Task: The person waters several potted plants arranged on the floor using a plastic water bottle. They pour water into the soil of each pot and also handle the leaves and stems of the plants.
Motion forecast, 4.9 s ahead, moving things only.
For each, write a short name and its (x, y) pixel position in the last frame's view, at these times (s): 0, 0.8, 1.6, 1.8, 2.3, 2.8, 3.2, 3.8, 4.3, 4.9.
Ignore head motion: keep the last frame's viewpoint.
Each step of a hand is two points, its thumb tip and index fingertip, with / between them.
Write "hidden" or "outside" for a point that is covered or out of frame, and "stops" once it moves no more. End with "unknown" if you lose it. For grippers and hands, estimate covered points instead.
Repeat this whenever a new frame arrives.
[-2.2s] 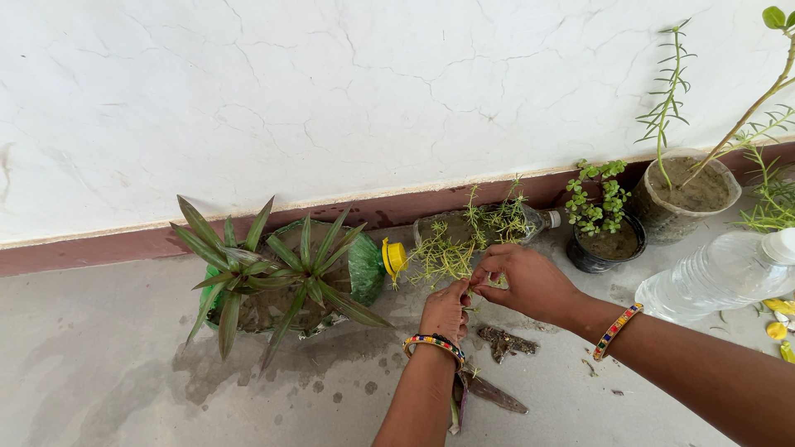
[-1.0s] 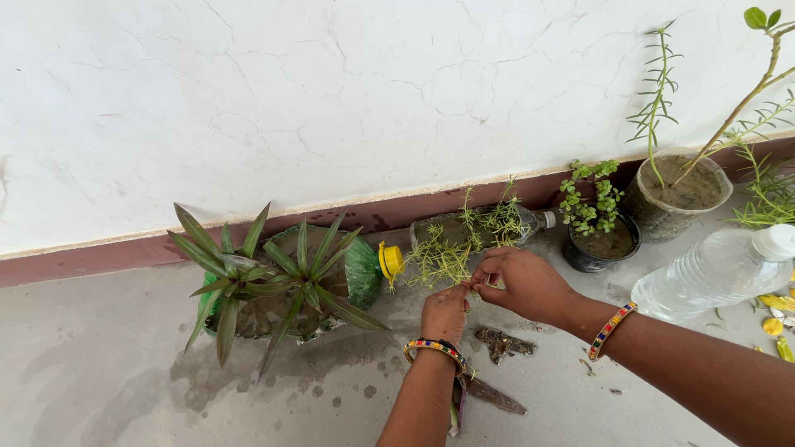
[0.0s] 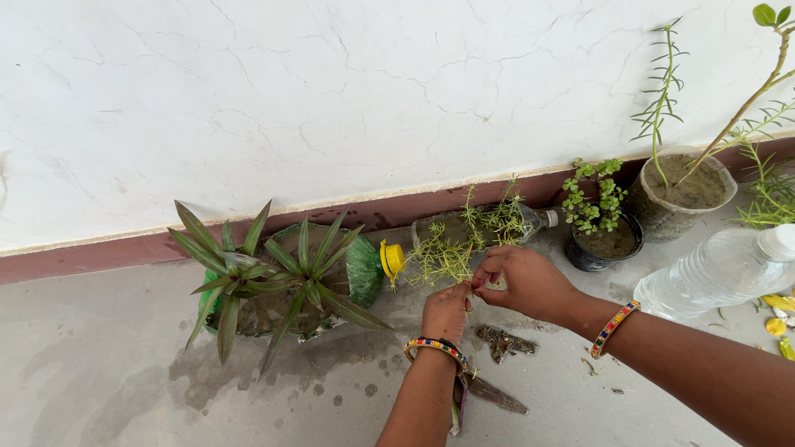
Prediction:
left hand: (465, 281)/(475, 294) (465, 280)/(472, 298) (465, 280)/(474, 290) (465, 279)/(474, 291) (466, 278)/(474, 289) (468, 278)/(474, 294) (468, 281)/(474, 291) (432, 279)/(448, 285) (460, 306)/(444, 304) (451, 279)/(452, 280)
right hand: (479, 294)/(483, 286) (481, 290)/(482, 285) (482, 290)/(485, 285) (481, 292)/(484, 285) (479, 290)/(484, 284) (482, 289)/(487, 283) (483, 285)/(484, 287) (502, 295)/(503, 289) (493, 298)/(490, 287) (562, 311)/(578, 325)

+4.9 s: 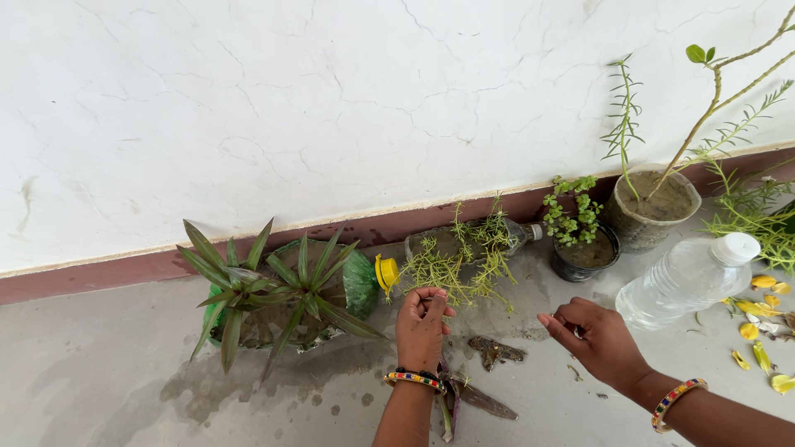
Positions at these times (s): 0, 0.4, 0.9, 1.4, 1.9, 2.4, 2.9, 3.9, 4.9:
clear plastic water bottle with white cap: (683, 281) (683, 281) (683, 281) (680, 264) (769, 269) (734, 270) (741, 264) (740, 251) (739, 251)
left hand: (441, 292)/(442, 294) (519, 275)/(522, 281) (578, 318)/(570, 256) (558, 319)/(571, 260) (556, 313)/(573, 261) (560, 316)/(574, 263) (553, 313)/(575, 264) (557, 289)/(568, 259) (552, 293)/(570, 258)
right hand: (546, 320)/(562, 334) (660, 337)/(666, 373) (660, 296)/(700, 266) (642, 292)/(680, 254) (719, 301)/(727, 229) (700, 312)/(707, 246) (695, 308)/(691, 234) (687, 274)/(679, 237) (683, 255)/(672, 237)

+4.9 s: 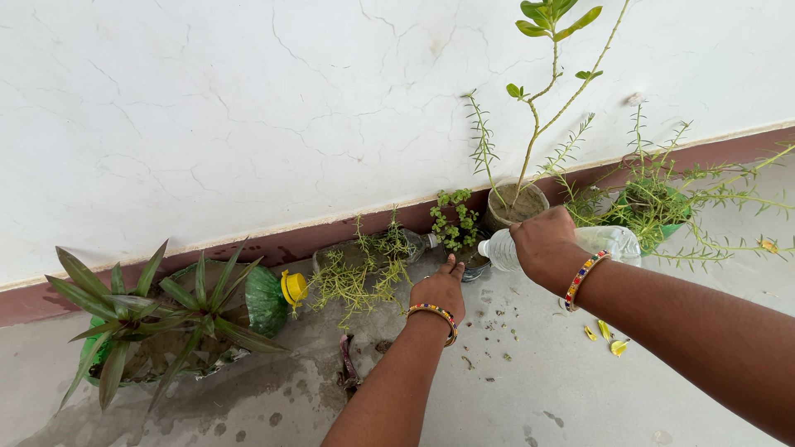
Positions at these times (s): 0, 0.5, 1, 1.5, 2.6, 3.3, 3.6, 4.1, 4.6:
clear plastic water bottle with white cap: (560, 248) (560, 248) (569, 302) (543, 269) (533, 200) (534, 204) (527, 196) (532, 197) (547, 224)
small black pot with round-leaved plant: (466, 258) (466, 258) (467, 256) (467, 262) (473, 272) stops
left hand: (443, 295)/(458, 263) (443, 296)/(459, 261) (453, 280)/(457, 272) (471, 289)/(471, 280) (431, 238)/(428, 236) (440, 253)/(437, 240) (441, 254)/(440, 242) (439, 255)/(434, 237) (436, 269)/(433, 264)
right hand: (536, 255)/(529, 240) (533, 252)/(529, 243) (541, 314)/(560, 265) (540, 301)/(546, 237) (519, 235)/(487, 186) (522, 218)/(490, 196) (511, 210)/(481, 191) (512, 213)/(485, 191) (533, 264)/(513, 215)

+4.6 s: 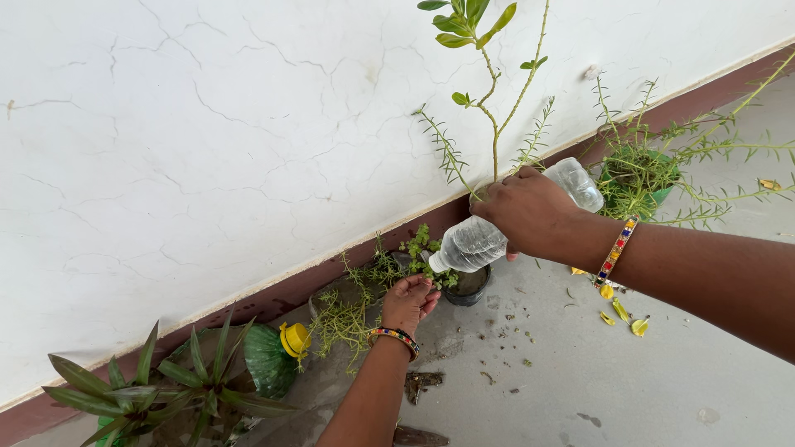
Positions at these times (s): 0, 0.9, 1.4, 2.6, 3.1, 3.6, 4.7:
clear plastic water bottle with white cap: (519, 216) (514, 231) (525, 214) (507, 163) (489, 177) (497, 182) (536, 197)
left hand: (429, 281)/(427, 277) (441, 283)/(441, 281) (447, 288)/(425, 281) (440, 257)/(423, 231) (442, 258)/(433, 233) (439, 257)/(428, 235) (411, 265)/(400, 269)
right hand: (515, 259)/(484, 214) (511, 274)/(477, 227) (521, 250)/(489, 219) (495, 185)/(474, 174) (473, 199)/(452, 181) (482, 200)/(472, 193) (527, 240)/(508, 199)

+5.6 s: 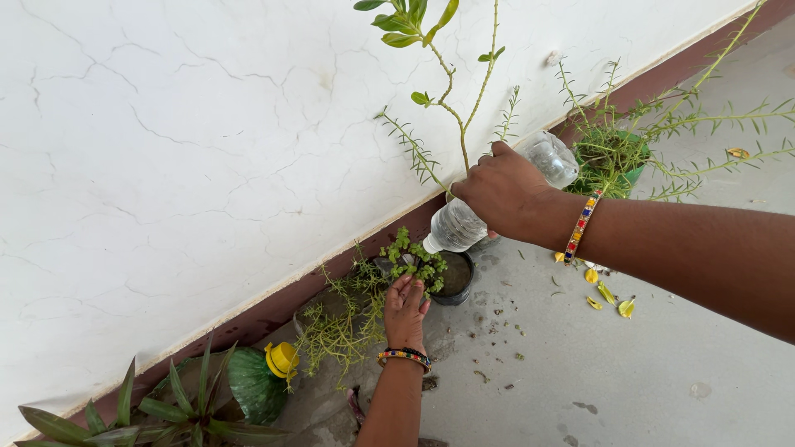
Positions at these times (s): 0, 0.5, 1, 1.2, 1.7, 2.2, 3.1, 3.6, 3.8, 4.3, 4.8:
clear plastic water bottle with white cap: (502, 192) (495, 211) (511, 211) (521, 226) (525, 238) (542, 222) (513, 219) (516, 224) (508, 239) (506, 246) (514, 273)
left hand: (419, 282)/(411, 276) (420, 285)/(414, 283) (419, 284)/(411, 282) (430, 290)/(424, 282) (434, 295)/(432, 284) (425, 305)/(424, 297) (442, 332)/(442, 289) (438, 326)/(425, 294) (408, 301)/(405, 287) (422, 287)/(415, 276) (420, 293)/(417, 287)
right hand: (493, 231)/(477, 200) (492, 254)/(471, 216) (506, 252)/(484, 216) (515, 267)/(499, 213) (505, 255)/(494, 210) (532, 259)/(495, 213) (493, 236)/(459, 222) (508, 263)/(466, 218) (493, 284)/(465, 222) (484, 277)/(485, 199) (515, 310)/(497, 244)

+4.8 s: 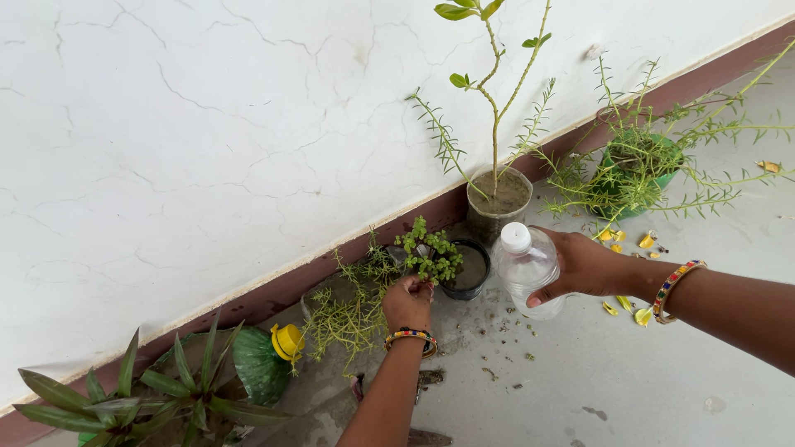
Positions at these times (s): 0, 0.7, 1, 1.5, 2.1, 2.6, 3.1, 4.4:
clear plastic water bottle with white cap: (527, 271) (543, 269) stops
left hand: (426, 286)/(423, 279) (432, 294)/(433, 290) (434, 296)/(433, 295) (440, 306)/(440, 304) (428, 285)/(423, 280) (432, 287)/(422, 288) (430, 287)/(426, 288) (471, 313)/(460, 287)
right hand: (527, 308)/(510, 241) (542, 301)/(540, 258) stops

